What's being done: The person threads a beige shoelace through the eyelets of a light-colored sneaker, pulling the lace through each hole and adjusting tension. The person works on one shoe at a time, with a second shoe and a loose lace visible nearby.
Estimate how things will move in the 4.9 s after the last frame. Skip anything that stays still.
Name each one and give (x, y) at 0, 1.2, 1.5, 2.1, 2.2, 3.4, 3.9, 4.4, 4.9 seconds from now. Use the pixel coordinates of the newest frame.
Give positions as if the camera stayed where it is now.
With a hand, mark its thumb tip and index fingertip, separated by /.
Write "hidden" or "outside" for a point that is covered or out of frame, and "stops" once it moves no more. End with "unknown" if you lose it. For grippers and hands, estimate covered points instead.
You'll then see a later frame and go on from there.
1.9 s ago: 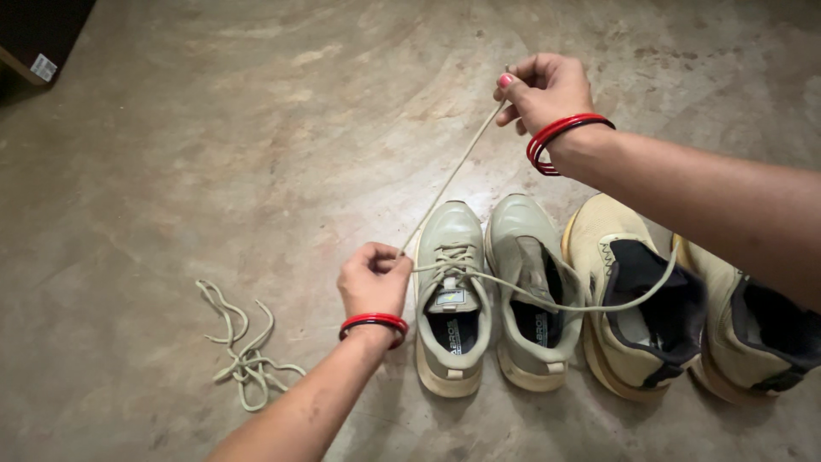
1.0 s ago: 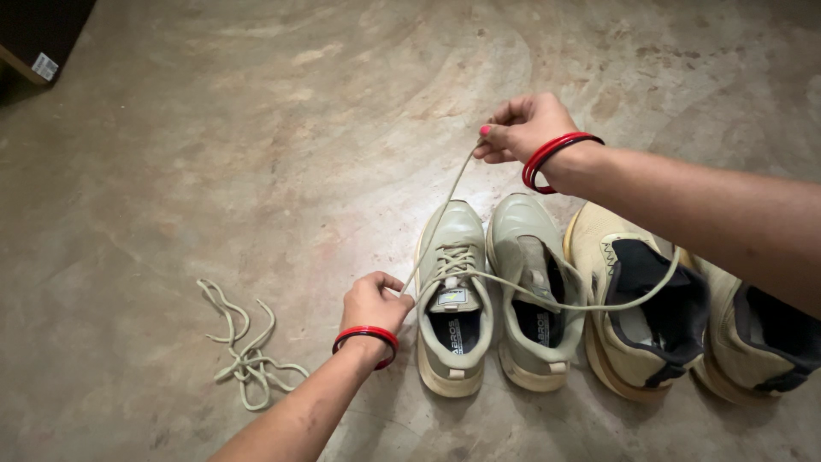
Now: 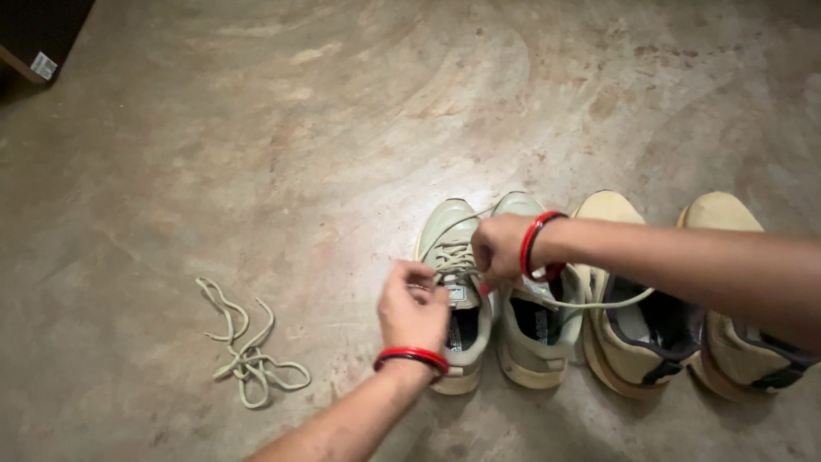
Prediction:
beige shoelace: (457, 259) (461, 245) (464, 265) (462, 259) (462, 254) (461, 246) (455, 245) (458, 242) (454, 228)
left hand: (439, 288)/(425, 269) (470, 244)/(465, 229) (457, 263)/(449, 242) (466, 280)/(466, 281) (465, 280)/(465, 273) (463, 274)/(464, 275) (469, 280)/(470, 286) (462, 278)/(456, 258) (486, 263)/(472, 254)
right hand: (487, 284)/(487, 269) (474, 237)/(464, 236) (492, 227)/(483, 223) (482, 276)/(482, 261) (486, 277)/(483, 263) (488, 274)/(479, 265) (488, 276)/(473, 269) (486, 276)/(481, 270) (497, 260)/(490, 254)

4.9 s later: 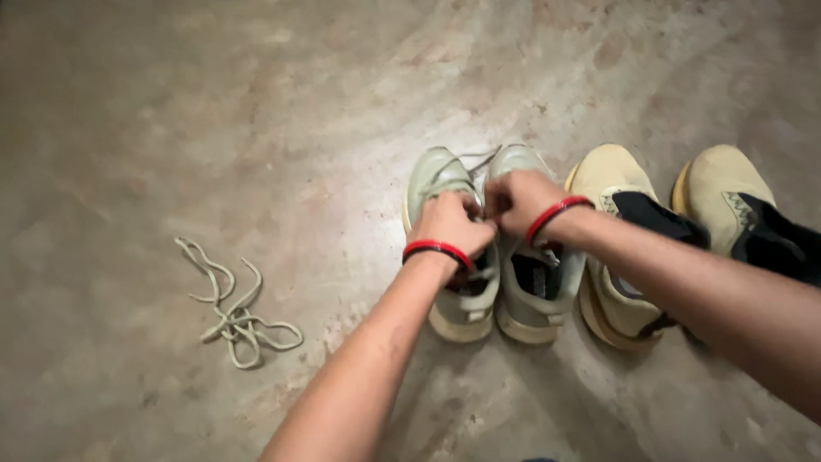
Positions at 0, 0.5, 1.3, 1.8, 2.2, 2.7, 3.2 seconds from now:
beige shoelace: (457, 187) (497, 197) (475, 183) (507, 213) (483, 212) (458, 198) (458, 195)
left hand: (494, 223)/(477, 214) (492, 210)/(475, 204) (482, 216)/(474, 211) (491, 218)/(475, 207) (452, 214)/(452, 215) (441, 224)/(419, 211) (465, 231)/(409, 215)
right hand: (501, 221)/(494, 214) (559, 173)/(551, 167) (494, 227)/(493, 214) (598, 196)/(594, 202) (543, 209)/(541, 197) (497, 220)/(489, 210) (487, 214)/(481, 207)

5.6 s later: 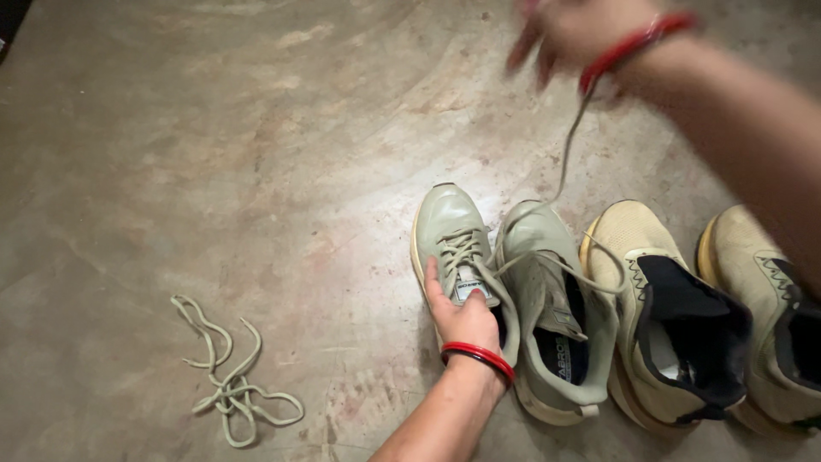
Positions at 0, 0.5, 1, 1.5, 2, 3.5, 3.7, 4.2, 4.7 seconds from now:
beige shoelace: (503, 254) (463, 251) (457, 253) (464, 251) (462, 249) (459, 252) stops
left hand: (478, 289)/(434, 258) (473, 294)/(424, 275) (477, 297)/(436, 273) (477, 301)/(432, 279) (475, 297)/(433, 277) (478, 304)/(427, 281) (478, 305)/(429, 282) (478, 308)/(424, 279) (478, 310)/(431, 274)
right hand: (497, 54)/(492, 71) (488, 264)/(472, 259) (487, 262)/(486, 253) (485, 274)/(484, 268) (488, 267)/(484, 259) (477, 270)/(467, 252) (478, 271)/(469, 245) (475, 277)/(452, 273) (481, 277)/(456, 279)

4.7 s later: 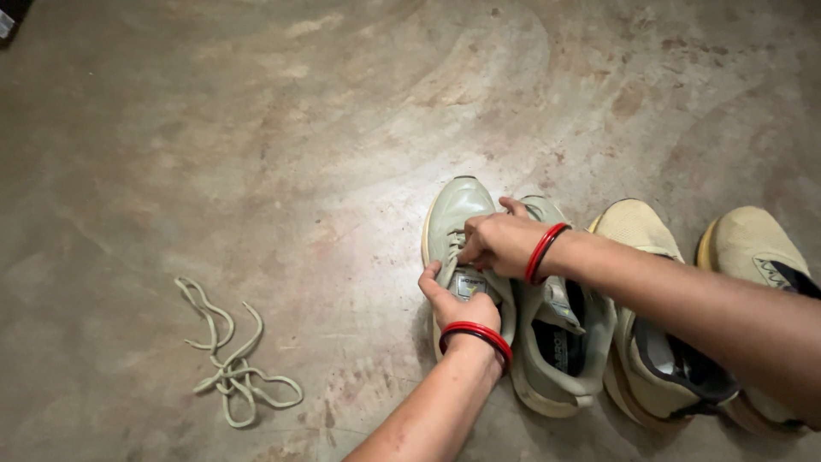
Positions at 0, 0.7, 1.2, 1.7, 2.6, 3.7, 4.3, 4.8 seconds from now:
pale grey-green sneaker: (468, 276) (477, 285) (480, 286) stops
beige shoelace: (459, 243) (463, 242) (467, 241) (471, 245) (470, 238) (477, 243) (471, 243) (476, 249)
left hand: (483, 301)/(437, 265) (460, 273)/(467, 261) (457, 274)/(462, 265) (462, 282)/(465, 271) (463, 275)/(464, 252) (466, 279)/(464, 272) (467, 287)/(464, 270) (474, 288)/(463, 275)
right hand: (486, 269)/(462, 270) (483, 269)/(485, 259) (481, 278)/(483, 260) (489, 276)/(487, 263) (494, 263)/(489, 244) (493, 264)/(494, 255) (500, 271)/(489, 263) (497, 278)/(498, 258)

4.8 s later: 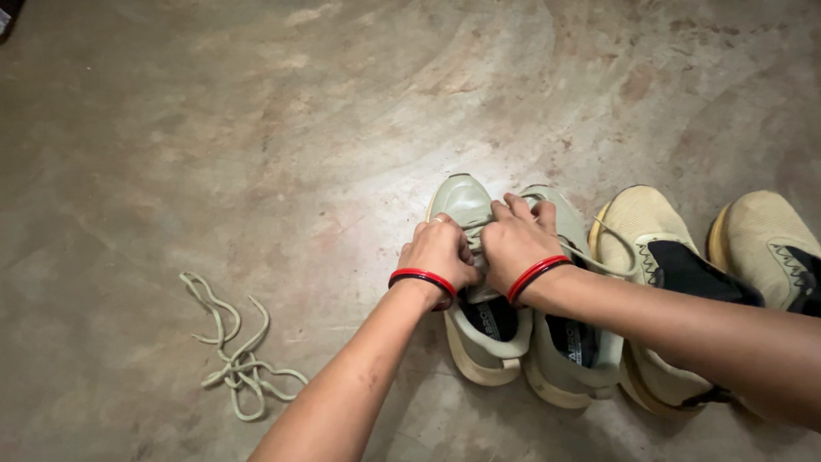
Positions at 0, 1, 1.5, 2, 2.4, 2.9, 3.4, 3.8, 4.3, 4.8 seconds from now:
beige shoelace: (475, 239) (472, 239) (543, 240) (475, 243) (471, 240) stops
left hand: (473, 277)/(463, 265) (462, 266)/(459, 258) (467, 257)/(467, 244) (445, 248)/(463, 239) (446, 260)/(474, 246) (458, 265)/(476, 255) (459, 269)/(458, 266) (455, 277)/(451, 273) (460, 284)/(452, 272) (462, 289)/(451, 274)
right hand: (496, 267)/(497, 247) (479, 270)/(482, 265) (473, 280)/(469, 251) (449, 196)/(450, 205) (459, 33)/(443, 41) (456, 47)/(449, 31) (497, 258)/(510, 260) (494, 255)/(510, 260) (498, 270)/(497, 255) (493, 270)/(489, 252)

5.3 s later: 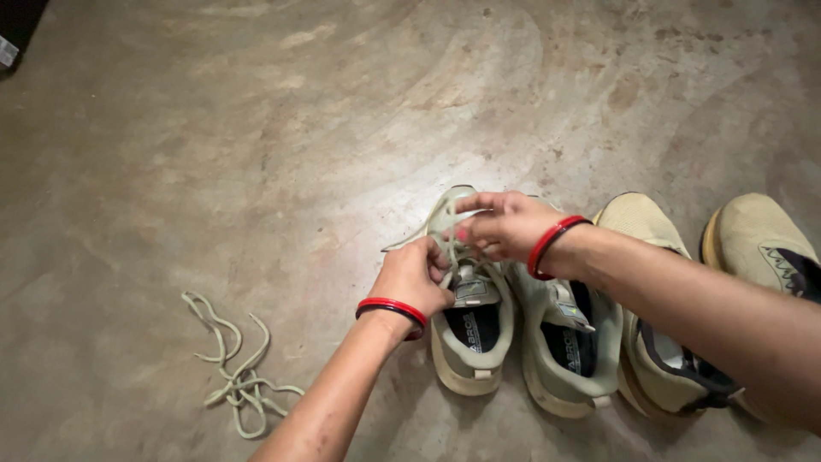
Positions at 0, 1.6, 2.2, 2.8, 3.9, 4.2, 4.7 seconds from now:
pale grey-green sneaker: (470, 291) (470, 291) (471, 291) (470, 290) (471, 288) (461, 284) (454, 284)
beige shoelace: (449, 231) (472, 241) (463, 255) (460, 243) (454, 251) (448, 267) (444, 259)
left hand: (451, 297)/(440, 269) (453, 300)/(447, 271) (445, 282)/(442, 267) (441, 280)/(443, 275) (436, 275)/(439, 274) (421, 257)/(419, 260) (402, 249)/(401, 240)
right hand: (469, 236)/(457, 220) (522, 38)/(518, 44) (487, 259)/(481, 263) (461, 285)/(458, 277) (466, 270)/(448, 254) (466, 261)/(444, 260) (460, 265)/(437, 256)

